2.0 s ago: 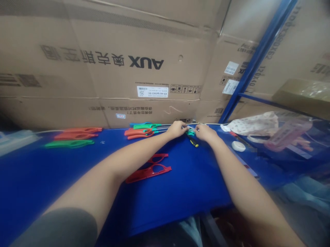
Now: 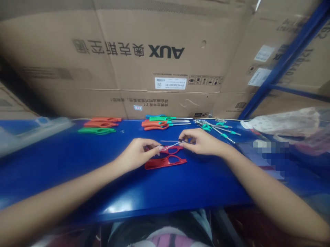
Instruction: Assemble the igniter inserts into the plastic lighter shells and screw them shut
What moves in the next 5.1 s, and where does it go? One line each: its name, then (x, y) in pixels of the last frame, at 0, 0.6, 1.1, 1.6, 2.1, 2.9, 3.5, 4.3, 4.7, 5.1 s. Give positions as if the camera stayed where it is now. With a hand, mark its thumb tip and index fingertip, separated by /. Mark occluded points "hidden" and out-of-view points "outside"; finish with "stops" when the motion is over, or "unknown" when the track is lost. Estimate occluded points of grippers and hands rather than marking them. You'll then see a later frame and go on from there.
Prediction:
igniter insert with metal tube, green collar and wires: (179, 142) (175, 150) (170, 154) (168, 157) (169, 157) (169, 160) (180, 155) (184, 152) stops
left hand: (163, 148)/(163, 150) (161, 157)/(161, 146) (162, 158)/(164, 156) (162, 160)/(164, 160) (164, 158)/(165, 160) (164, 178)/(168, 169) (160, 161)/(163, 157) (163, 157)/(165, 158) (160, 152)/(158, 160) (159, 155)/(161, 153)
right hand: (181, 145)/(180, 144) (175, 154)/(167, 153) (171, 157)/(164, 153) (171, 158)/(167, 156) (168, 160)/(167, 155) (170, 161)/(178, 164) (176, 160)/(188, 159) (180, 156)/(192, 157) (179, 154)/(191, 156) (178, 157)/(189, 158)

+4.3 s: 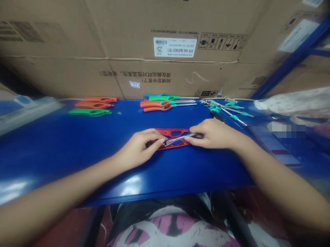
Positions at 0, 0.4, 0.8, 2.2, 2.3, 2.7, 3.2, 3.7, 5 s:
igniter insert with metal tube, green collar and wires: (191, 136) (190, 135) (189, 137) (184, 146) (184, 146) (182, 146) stops
red plastic lighter shell half: (168, 145) (164, 145) (163, 146) (162, 147) (162, 147) (161, 148) (160, 147) stops
left hand: (165, 141)/(168, 142) (162, 136)/(161, 144) (161, 139)/(163, 136) (159, 144)/(160, 145) (159, 144)/(160, 145) (159, 144)/(160, 145) (158, 143)/(159, 144) (157, 144)/(159, 144) (155, 141)/(158, 143)
right hand: (186, 140)/(199, 141) (185, 138)/(198, 140) (183, 141)/(195, 142) (186, 146)/(191, 147) (186, 145)/(190, 148) (187, 144)/(190, 150) (184, 144)/(190, 149) stops

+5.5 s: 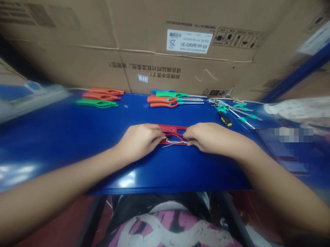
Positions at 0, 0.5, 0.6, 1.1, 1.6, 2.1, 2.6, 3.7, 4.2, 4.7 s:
igniter insert with metal tube, green collar and wires: (186, 143) (186, 143) (186, 143) (180, 145) stops
left hand: (163, 137)/(164, 140) (161, 138)/(162, 141) (161, 141)/(161, 140) (164, 147)/(169, 138) (165, 148)/(170, 140) (162, 147)/(171, 144) (162, 147)/(170, 146) stops
right hand: (192, 142)/(192, 146) (192, 141)/(194, 146) (192, 142)/(193, 145) (178, 139)/(178, 141) (177, 140)/(177, 144) (180, 146)/(177, 147) (178, 144)/(177, 146) (181, 145)/(177, 146) stops

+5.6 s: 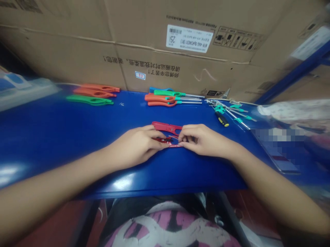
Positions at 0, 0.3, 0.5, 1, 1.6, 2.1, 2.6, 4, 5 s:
igniter insert with metal tube, green collar and wires: (180, 145) (185, 145) (187, 145) (199, 143) stops
small green plastic trigger: hidden hidden hidden hidden hidden hidden (221, 106) (175, 142) (174, 144)
left hand: (163, 148)/(170, 149) (162, 147)/(166, 145) (162, 147)/(167, 144) (160, 145)/(168, 143) (162, 149)/(172, 147) (162, 148)/(170, 149) (162, 148)/(169, 148) (164, 147)/(170, 141) (165, 148)/(172, 144)
right hand: (182, 144)/(181, 146) (185, 151)/(180, 152) (183, 151)/(178, 149) (212, 109)/(207, 107) (222, 115)/(221, 114) (223, 109)/(222, 107) (217, 107)/(215, 110) (179, 146)/(180, 148) (181, 148)/(180, 149)

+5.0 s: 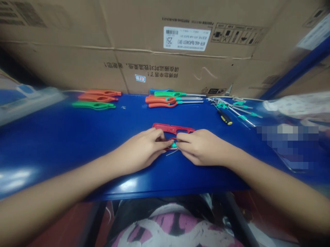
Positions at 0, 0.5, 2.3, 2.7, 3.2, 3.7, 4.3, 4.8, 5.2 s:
small clear gas tank with valve: hidden hidden (233, 91) (168, 126) (170, 138) (162, 136) (163, 136) (164, 138) (164, 139)
left hand: (166, 149)/(173, 145) (165, 148)/(174, 144) (162, 151)/(176, 138) (168, 128)/(169, 123) (167, 142)/(171, 138) (163, 132)/(162, 128) (169, 136)/(166, 135) (169, 139)/(168, 138) (168, 139)/(168, 139)
right hand: (182, 149)/(182, 150) (180, 146)/(183, 147) (231, 93)/(232, 92) (178, 128)/(174, 125) (169, 146)/(171, 133) (175, 156)/(171, 156) (171, 148)/(173, 148) (172, 145)/(174, 143) (170, 141)/(174, 143)

